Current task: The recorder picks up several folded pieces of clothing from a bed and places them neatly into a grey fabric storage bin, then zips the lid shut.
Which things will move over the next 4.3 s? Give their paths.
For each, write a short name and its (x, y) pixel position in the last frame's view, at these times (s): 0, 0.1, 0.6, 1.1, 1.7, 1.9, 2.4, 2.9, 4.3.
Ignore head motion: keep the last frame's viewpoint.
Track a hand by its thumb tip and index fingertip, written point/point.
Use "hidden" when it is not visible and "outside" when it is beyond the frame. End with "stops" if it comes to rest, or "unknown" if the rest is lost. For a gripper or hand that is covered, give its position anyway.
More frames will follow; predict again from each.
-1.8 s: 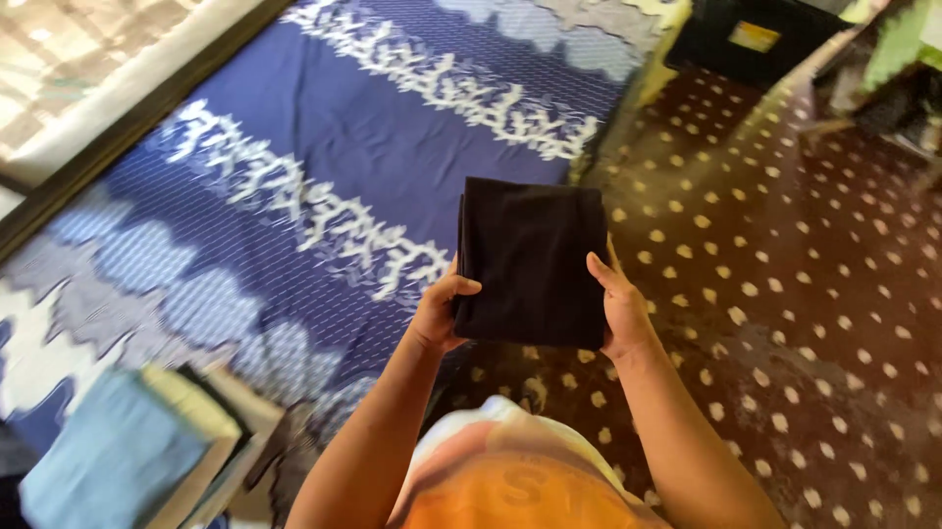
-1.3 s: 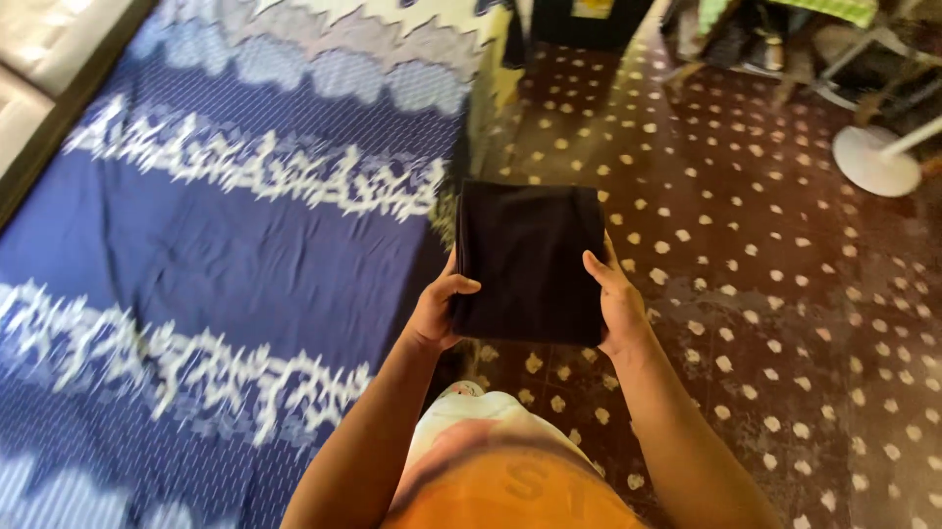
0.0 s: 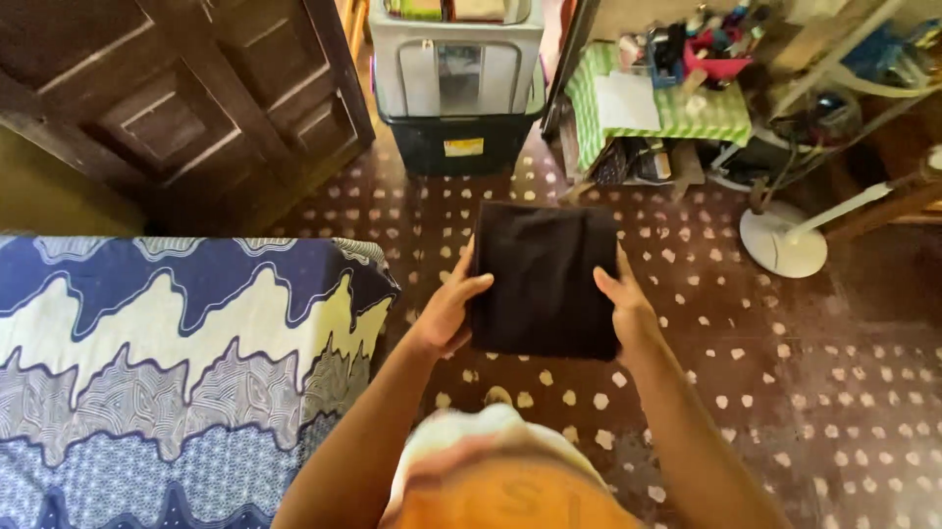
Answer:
folded black garment: (545, 279) (541, 244) (506, 79) outside outside (468, 16) (469, 78) (470, 104) (468, 109)
left hand: (487, 281)/(482, 235) (488, 244)/(485, 205) (465, 66)/(463, 42) outside outside (445, 0)/outside (448, 68)/(444, 78) (451, 71)/(448, 80) (454, 102)/(450, 111)
right hand: (597, 271)/(610, 240) (591, 230)/(599, 200) (541, 54)/(550, 34) outside outside outside (483, 55)/(484, 61) (485, 97)/(486, 105) (475, 66)/(486, 79)

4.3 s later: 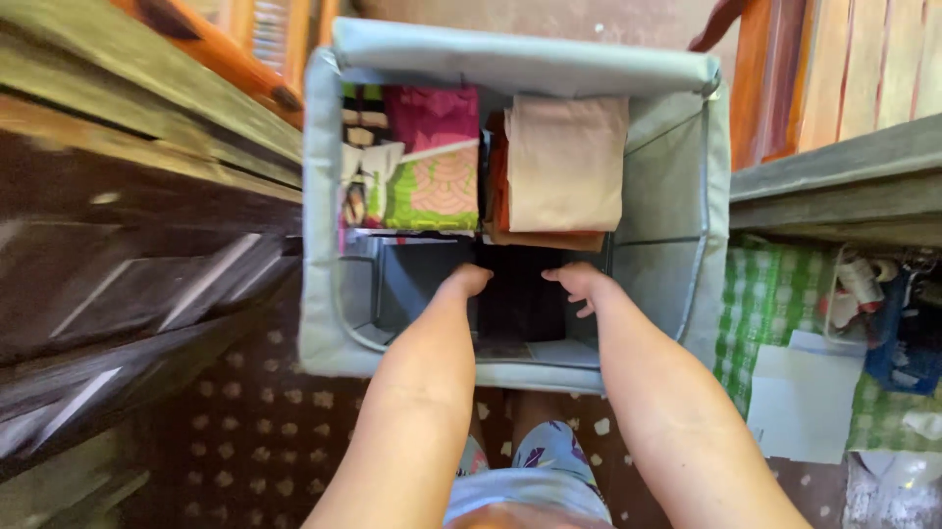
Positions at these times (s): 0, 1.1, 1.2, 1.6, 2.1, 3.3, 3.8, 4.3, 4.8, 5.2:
folded black garment: (518, 291) (526, 364) (526, 364) hidden hidden hidden hidden hidden hidden hidden
left hand: (495, 273)/(487, 275) (391, 502)/(361, 465) outside/(351, 518) outside outside outside outside outside outside outside
right hand: (542, 274)/(557, 272) (592, 359)/(567, 337) (568, 376)/(544, 354) outside outside outside outside outside outside outside

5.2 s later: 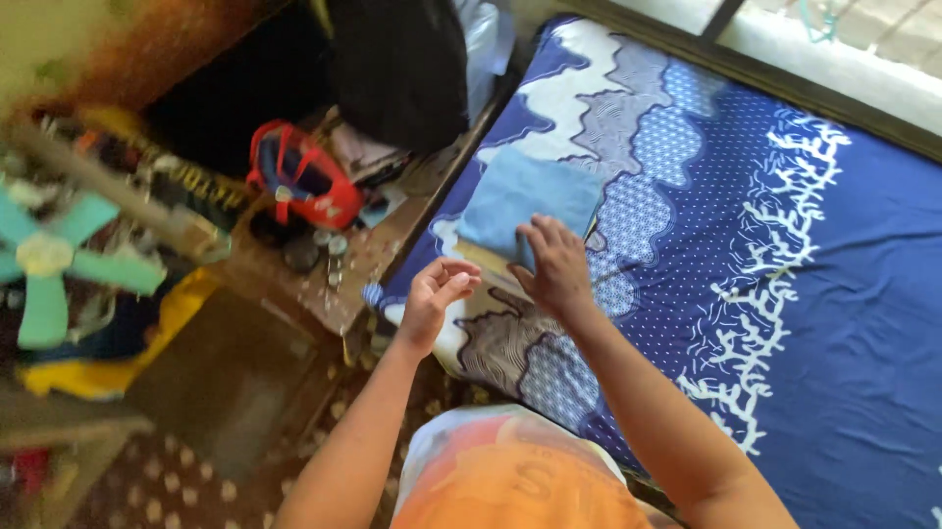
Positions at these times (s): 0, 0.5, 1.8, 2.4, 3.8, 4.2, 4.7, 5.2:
folded light blue garment: (531, 206) (542, 192) (804, 498) outside outside outside outside outside
left hand: (464, 278)/(470, 270) (455, 158)/(524, 187) (799, 466)/(833, 473) outside outside outside unknown
right hand: (511, 269)/(522, 228) (548, 224)/(547, 195) outside outside outside unknown

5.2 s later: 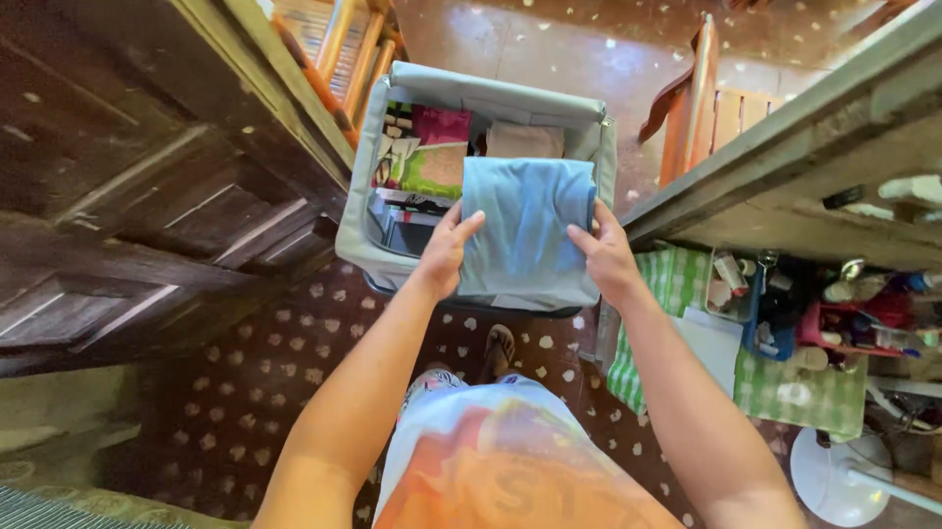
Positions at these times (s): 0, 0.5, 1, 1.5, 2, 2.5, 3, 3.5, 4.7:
folded light blue garment: (525, 228) (501, 209) (485, 257) (484, 271) (490, 268) (490, 268) (490, 268) (490, 268) hidden
left hand: (482, 215)/(489, 196) (472, 203)/(470, 189) (456, 254)/(459, 241) (464, 266)/(456, 262) (470, 232)/(465, 225) (418, 235)/(420, 217) (374, 326)/(365, 304) outside outside
right hand: (568, 228)/(571, 191) (529, 206)/(532, 192) (512, 257)/(507, 246) (513, 276)/(519, 271) (515, 249)/(520, 242) (537, 242)/(537, 227) (491, 255)/(481, 237) (370, 369)/(350, 348) outside

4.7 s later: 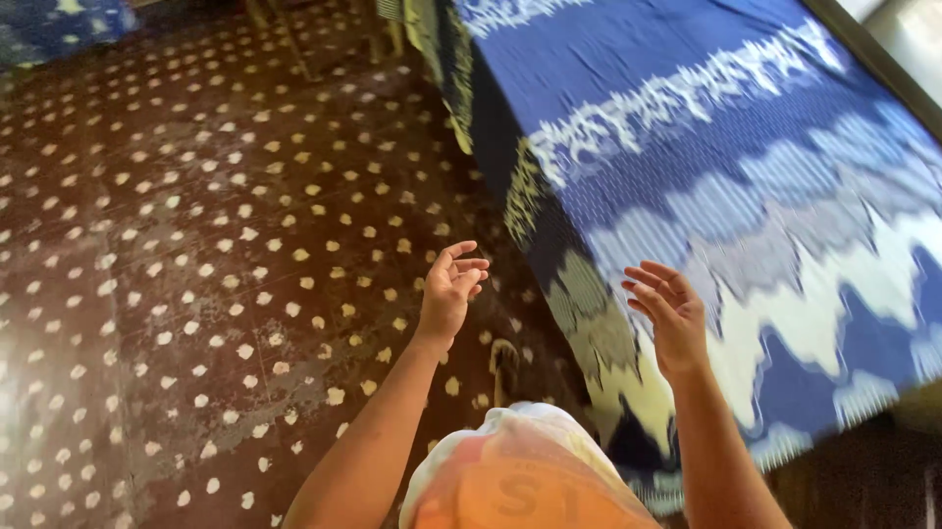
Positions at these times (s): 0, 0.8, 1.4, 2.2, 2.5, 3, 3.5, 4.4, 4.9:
folded white garment: hidden hidden outside outside outside outside outside outside (493, 30)
left hand: (475, 270)/(475, 245) (377, 33)/(375, 24) outside outside outside outside outside outside outside
right hand: (641, 288)/(642, 266) outside outside outside outside outside outside outside outside

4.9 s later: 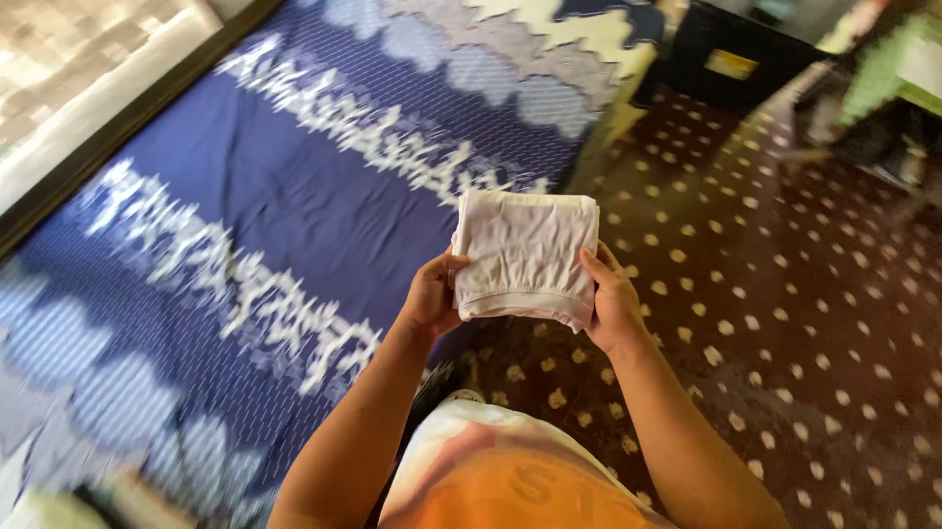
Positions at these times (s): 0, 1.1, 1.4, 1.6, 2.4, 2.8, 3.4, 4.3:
folded white garment: (525, 259) (808, 27) outside outside outside outside outside outside
left hand: (464, 260)/(491, 243) outside outside outside outside outside outside outside
right hand: (586, 251)/(574, 236) (876, 16)/(863, 21) outside outside outside outside outside outside

